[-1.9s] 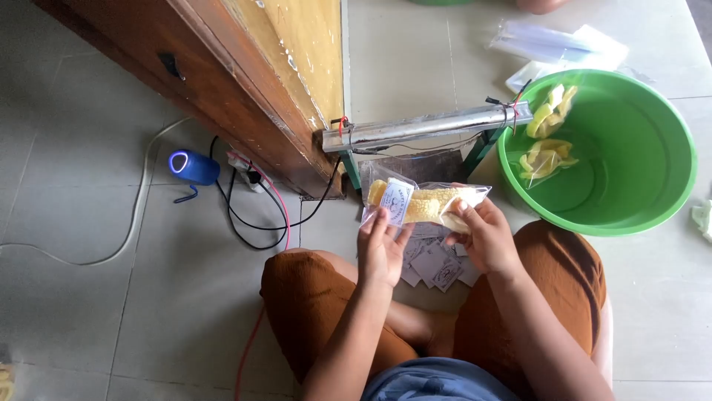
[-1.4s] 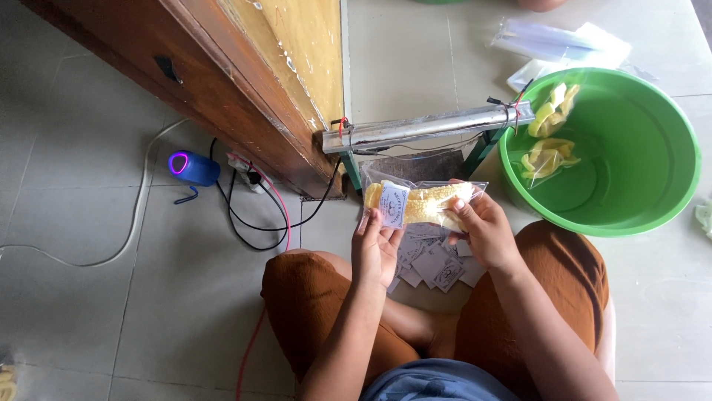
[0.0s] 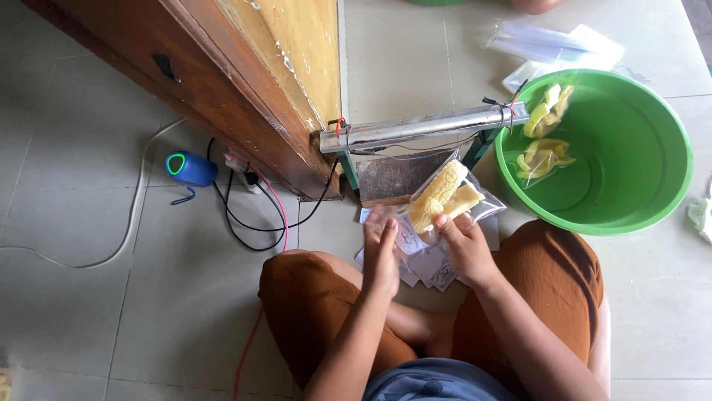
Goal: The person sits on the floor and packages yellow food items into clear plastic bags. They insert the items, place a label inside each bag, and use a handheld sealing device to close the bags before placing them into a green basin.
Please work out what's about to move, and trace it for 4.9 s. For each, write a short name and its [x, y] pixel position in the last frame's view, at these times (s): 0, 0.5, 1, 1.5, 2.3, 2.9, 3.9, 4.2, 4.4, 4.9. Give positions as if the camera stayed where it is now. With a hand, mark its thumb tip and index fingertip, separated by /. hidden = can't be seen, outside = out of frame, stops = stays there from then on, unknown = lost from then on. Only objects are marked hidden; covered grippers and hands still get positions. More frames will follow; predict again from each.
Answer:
clear plastic bag of yellow snack sticks with label: [441, 200] [408, 257] [394, 229] [413, 216] [396, 234] [397, 240] [421, 235] [423, 245] [418, 249] [423, 251]
left hand: [393, 218]/[379, 207] [414, 253]/[412, 219] [372, 211]/[372, 198] [427, 233]/[392, 203] [353, 208]/[368, 191] [334, 222]/[364, 193] [327, 221]/[344, 201] [388, 261]/[375, 203] [393, 262]/[374, 201] [404, 270]/[395, 218]
right hand: [423, 203]/[417, 232] [410, 272]/[405, 268] [411, 248]/[413, 209] [439, 248]/[434, 213] [413, 260]/[418, 215] [420, 265]/[417, 237] [447, 244]/[437, 213] [440, 250]/[432, 220] [433, 263]/[424, 218] [457, 243]/[438, 222]

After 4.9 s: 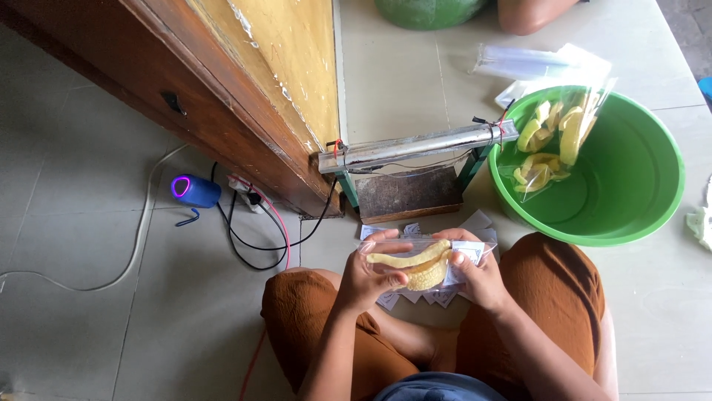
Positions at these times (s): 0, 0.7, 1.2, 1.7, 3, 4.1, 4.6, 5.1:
clear plastic bag of yellow snack sticks with label: [423, 264] [424, 263] [425, 264] [426, 265] [423, 269] [422, 268] [420, 264] [419, 282]
left hand: [404, 282]/[394, 232] [408, 277]/[398, 239] [407, 278]/[399, 240] [409, 280]/[400, 241] [405, 285]/[398, 245] [404, 284]/[396, 244] [387, 268]/[350, 211] [427, 312]/[414, 238]
right hand: [455, 255]/[437, 235] [459, 256]/[438, 238] [460, 255]/[439, 236] [461, 254]/[443, 236] [456, 256]/[439, 237] [453, 256]/[437, 238] [450, 254]/[436, 237] [416, 293]/[411, 252]

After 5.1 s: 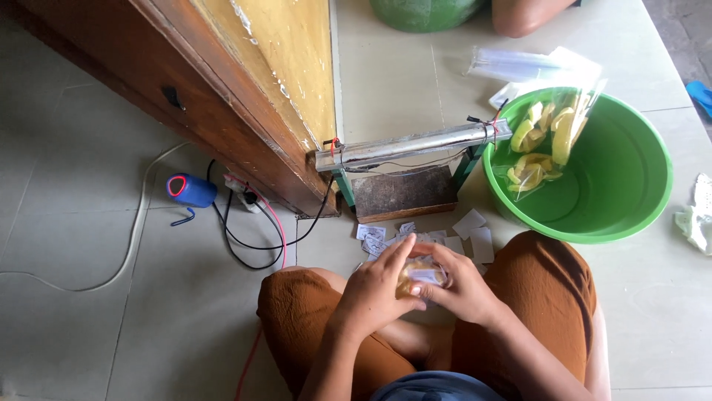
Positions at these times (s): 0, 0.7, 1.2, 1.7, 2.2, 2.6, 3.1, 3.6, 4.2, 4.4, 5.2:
clear plastic bag of yellow snack sticks with label: [416, 278] [416, 263] [412, 254] [415, 258] [408, 270] [409, 278] [418, 266] [428, 274] [429, 270] stops
left hand: [424, 309]/[412, 235] [427, 289]/[403, 247] [421, 287]/[397, 234] [428, 286]/[398, 239] [360, 256]/[309, 228] [413, 295]/[407, 249] [389, 275]/[383, 240] [407, 308]/[400, 237] [407, 292]/[402, 242] stops
right hand: [413, 289]/[409, 249] [446, 273]/[446, 221] [439, 293]/[422, 248] [444, 297]/[426, 257] [434, 300]/[424, 254] [430, 316]/[417, 256] [495, 284]/[457, 222] [452, 301]/[444, 243] [452, 295]/[448, 245] [453, 292]/[449, 243] [458, 285]/[450, 241]

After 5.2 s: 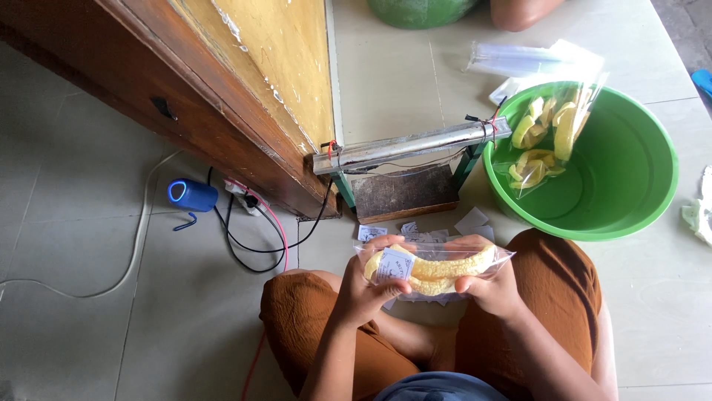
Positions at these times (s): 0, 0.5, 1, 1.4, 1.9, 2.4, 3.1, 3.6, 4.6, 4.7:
clear plastic bag of yellow snack sticks with label: [429, 268] [426, 269] [422, 262] [415, 249] [461, 243] [405, 265] [398, 282] [393, 275] [404, 276] [402, 276]
left hand: [410, 291]/[402, 243] [403, 287]/[399, 245] [342, 253]/[386, 237] [336, 248]/[378, 227] [398, 273]/[407, 236] [394, 282]/[384, 229] [373, 247]/[381, 233] [342, 248]/[376, 233] [377, 258]/[383, 253] [367, 253]/[380, 245]
right hand: [458, 287]/[450, 242] [454, 286]/[442, 239] [464, 269]/[448, 243] [512, 242]/[452, 239] [432, 283]/[427, 236] [414, 301]/[416, 288] [405, 334]/[408, 301] [409, 313]/[410, 294] [412, 312]/[401, 260] [414, 312]/[408, 281]

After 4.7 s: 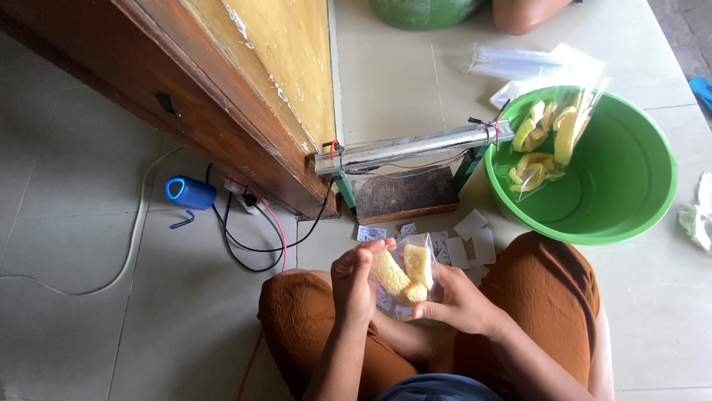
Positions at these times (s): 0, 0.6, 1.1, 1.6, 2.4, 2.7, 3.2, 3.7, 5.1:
left hand: [368, 253]/[381, 246] [379, 255]/[384, 231] [375, 249]/[379, 234] [364, 249]/[379, 248] [369, 250]/[371, 254] [384, 258]/[387, 263] [411, 266]/[409, 270] [395, 262]/[399, 267] [387, 262]/[392, 265]
right hand: [415, 313]/[408, 282] [422, 306]/[406, 266] [420, 306]/[411, 282] [418, 313]/[410, 284] [419, 321]/[401, 267] [420, 309]/[403, 256] [421, 282]/[422, 270] [428, 272]/[431, 272] [433, 275]/[434, 278]

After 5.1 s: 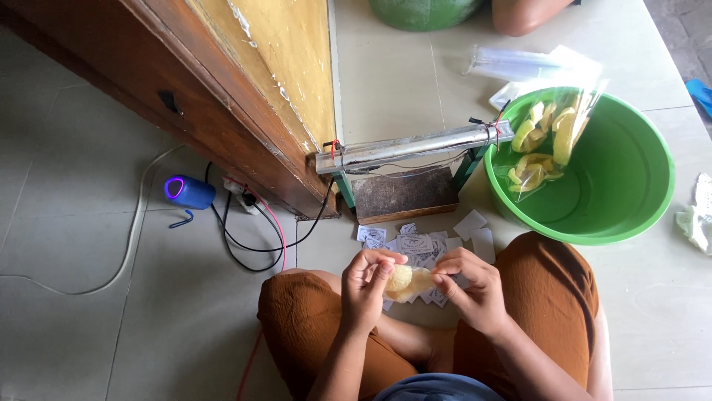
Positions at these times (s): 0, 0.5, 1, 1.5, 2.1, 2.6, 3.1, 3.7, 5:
clear plastic bag of yellow snack sticks with label: [408, 282] [410, 280] [415, 278] [413, 279] [380, 270] [386, 281] [409, 262] [424, 270] [421, 281]
left hand: [389, 263]/[394, 266] [391, 263]/[395, 267] [393, 263]/[399, 263] [414, 267]/[414, 273] [348, 252]/[356, 255] [346, 248]/[356, 259] [329, 252]/[342, 253] [374, 255]/[394, 246] [404, 310]/[400, 253]
right hand: [436, 276]/[436, 279] [439, 272]/[441, 274] [447, 267]/[452, 271] [423, 274]/[424, 273] [455, 264]/[453, 265] [403, 315]/[407, 255] [439, 280]/[459, 232] [474, 252]/[478, 244] [449, 304]/[444, 245]

